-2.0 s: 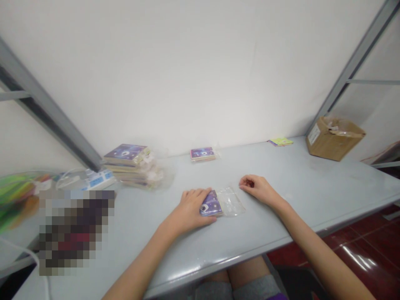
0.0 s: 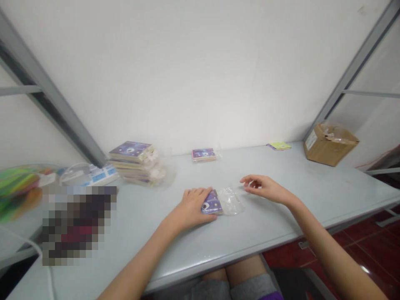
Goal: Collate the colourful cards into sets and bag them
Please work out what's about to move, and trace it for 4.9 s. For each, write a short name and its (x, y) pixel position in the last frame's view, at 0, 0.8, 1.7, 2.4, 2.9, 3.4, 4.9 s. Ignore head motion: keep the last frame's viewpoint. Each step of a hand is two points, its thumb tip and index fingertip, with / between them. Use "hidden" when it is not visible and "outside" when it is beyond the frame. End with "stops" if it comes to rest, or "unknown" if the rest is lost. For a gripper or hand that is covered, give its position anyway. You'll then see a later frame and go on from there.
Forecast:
purple card set in clear bag: (214, 203) (213, 203) (210, 189) (215, 194) (212, 197) (211, 191) (198, 150)
left hand: (216, 219)/(214, 191) (216, 219)/(214, 191) (215, 202)/(207, 174) (218, 206)/(215, 179) (219, 205)/(217, 177) (215, 202)/(212, 180) (202, 196)/(201, 183)
right hand: (247, 190)/(242, 185) (243, 193)/(238, 191) (236, 176)/(230, 173) (229, 180)/(225, 170) (217, 192)/(214, 176) (214, 193)/(212, 174) (205, 147)/(216, 139)

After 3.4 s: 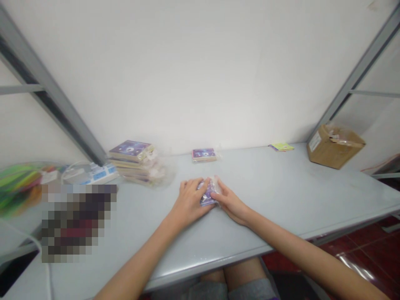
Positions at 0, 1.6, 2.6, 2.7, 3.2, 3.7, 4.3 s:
purple card set in clear bag: (209, 193) (198, 149) stops
stack of purple cards: (131, 150) (131, 150) (131, 150) (131, 150) (128, 151) (146, 149) (205, 191)
clear plastic bag: (144, 152) (144, 152) (144, 152) (144, 152) (143, 151) (161, 145) (218, 193)
left hand: (214, 203)/(211, 181) (200, 196)/(200, 183) (141, 164)/(140, 150) (142, 163)/(141, 151) (136, 159)/(137, 155) (151, 163)/(153, 157) (208, 209)/(206, 183)
right hand: (212, 195)/(211, 175) (205, 148)/(217, 139) (199, 162)/(197, 162) (199, 162)/(197, 162) (198, 163)/(197, 162) (199, 162)/(197, 162) (207, 166)/(203, 166)

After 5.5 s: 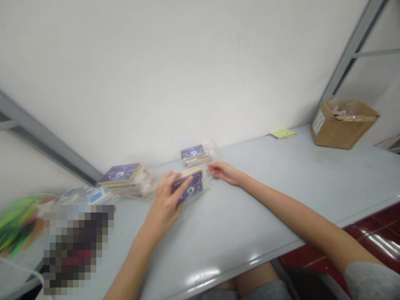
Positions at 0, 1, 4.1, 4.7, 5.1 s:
right hand: (211, 166)/(209, 167) (209, 182)/(203, 179) (210, 170)/(209, 171) (207, 181)/(209, 186) (207, 175)/(202, 178)

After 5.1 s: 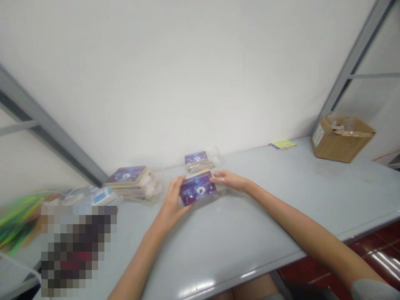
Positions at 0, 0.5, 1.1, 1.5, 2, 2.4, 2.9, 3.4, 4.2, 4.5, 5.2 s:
stack of purple cards: (198, 188) (196, 191) (198, 191) (203, 193) (224, 173) (217, 175) (194, 200) stops
clear plastic bag: (206, 187) (203, 189) (204, 190) (199, 193) (187, 186) (185, 168) (192, 176) (195, 179) (236, 161) (245, 157) (248, 157)
left hand: (194, 200)/(188, 176) (191, 202)/(186, 178) (192, 204)/(186, 180) (193, 208)/(186, 185) (180, 197)/(173, 176) (175, 190)/(158, 171) (188, 195)/(177, 179) (192, 200)/(181, 178) (194, 203)/(186, 183) (182, 195)/(180, 180) (138, 190)/(135, 175)
right hand: (212, 181)/(207, 183) (209, 183)/(203, 182) (212, 185)/(213, 188) (218, 184)/(220, 188) (233, 165)/(231, 167) (227, 168)/(224, 169) (202, 191)/(211, 199) (211, 174)/(212, 179) unknown

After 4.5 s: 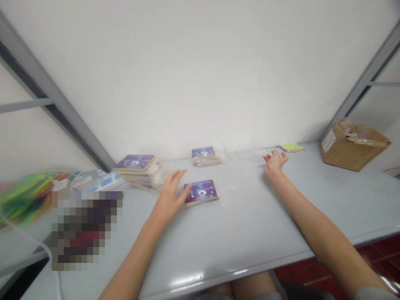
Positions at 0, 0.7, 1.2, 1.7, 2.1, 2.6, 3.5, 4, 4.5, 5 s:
stack of purple cards: (136, 163) (135, 162) (134, 166) (173, 167) (202, 178) (202, 175) (203, 168) (208, 174) (209, 173) (243, 166)
clear plastic bag: (149, 165) (149, 165) (150, 167) (187, 167) (215, 179) (215, 176) (215, 168) (216, 174) (205, 173) (184, 161)
left hand: (190, 186)/(188, 171) (145, 177)/(143, 162) (140, 172)/(141, 171) (173, 179)/(179, 177) (204, 190)/(206, 181) (199, 183)/(187, 166) (196, 183)/(196, 169) (199, 185)/(187, 164) (191, 182)/(184, 164) (163, 175)/(157, 163)
right hand: (272, 152)/(278, 150) (242, 160)/(239, 159) (241, 160)/(238, 159) (226, 159)/(218, 164) (219, 174)/(212, 169) (222, 173)/(215, 165) (231, 162)/(229, 168) (222, 173)/(215, 171) (222, 171)/(219, 172) (252, 161)/(251, 164)

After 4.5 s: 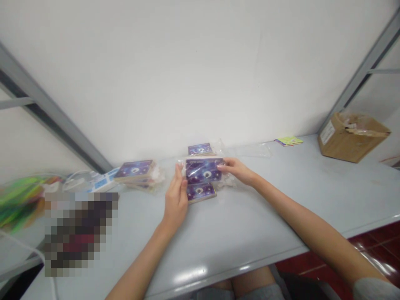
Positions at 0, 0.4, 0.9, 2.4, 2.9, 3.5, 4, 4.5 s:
stack of purple cards: (204, 171) (240, 162) (241, 173) (228, 181) (229, 181) (223, 180) stops
clear plastic bag: (200, 171) (179, 159) (184, 164) (211, 171) (211, 172) (205, 173) (205, 176) (211, 179)
left hand: (186, 181)/(178, 163) (157, 175)/(150, 163) (164, 175)/(161, 163) (181, 181)/(183, 170) (182, 181)/(181, 170) (176, 177)/(177, 171) (176, 178)/(178, 171) (184, 178)/(185, 168)
right hand: (219, 168)/(216, 169) (249, 156)/(248, 159) (249, 167)/(252, 171) (236, 174)/(237, 179) (237, 175)/(238, 180) (236, 164)/(236, 169) (208, 205)/(198, 198) (201, 221)/(196, 212)

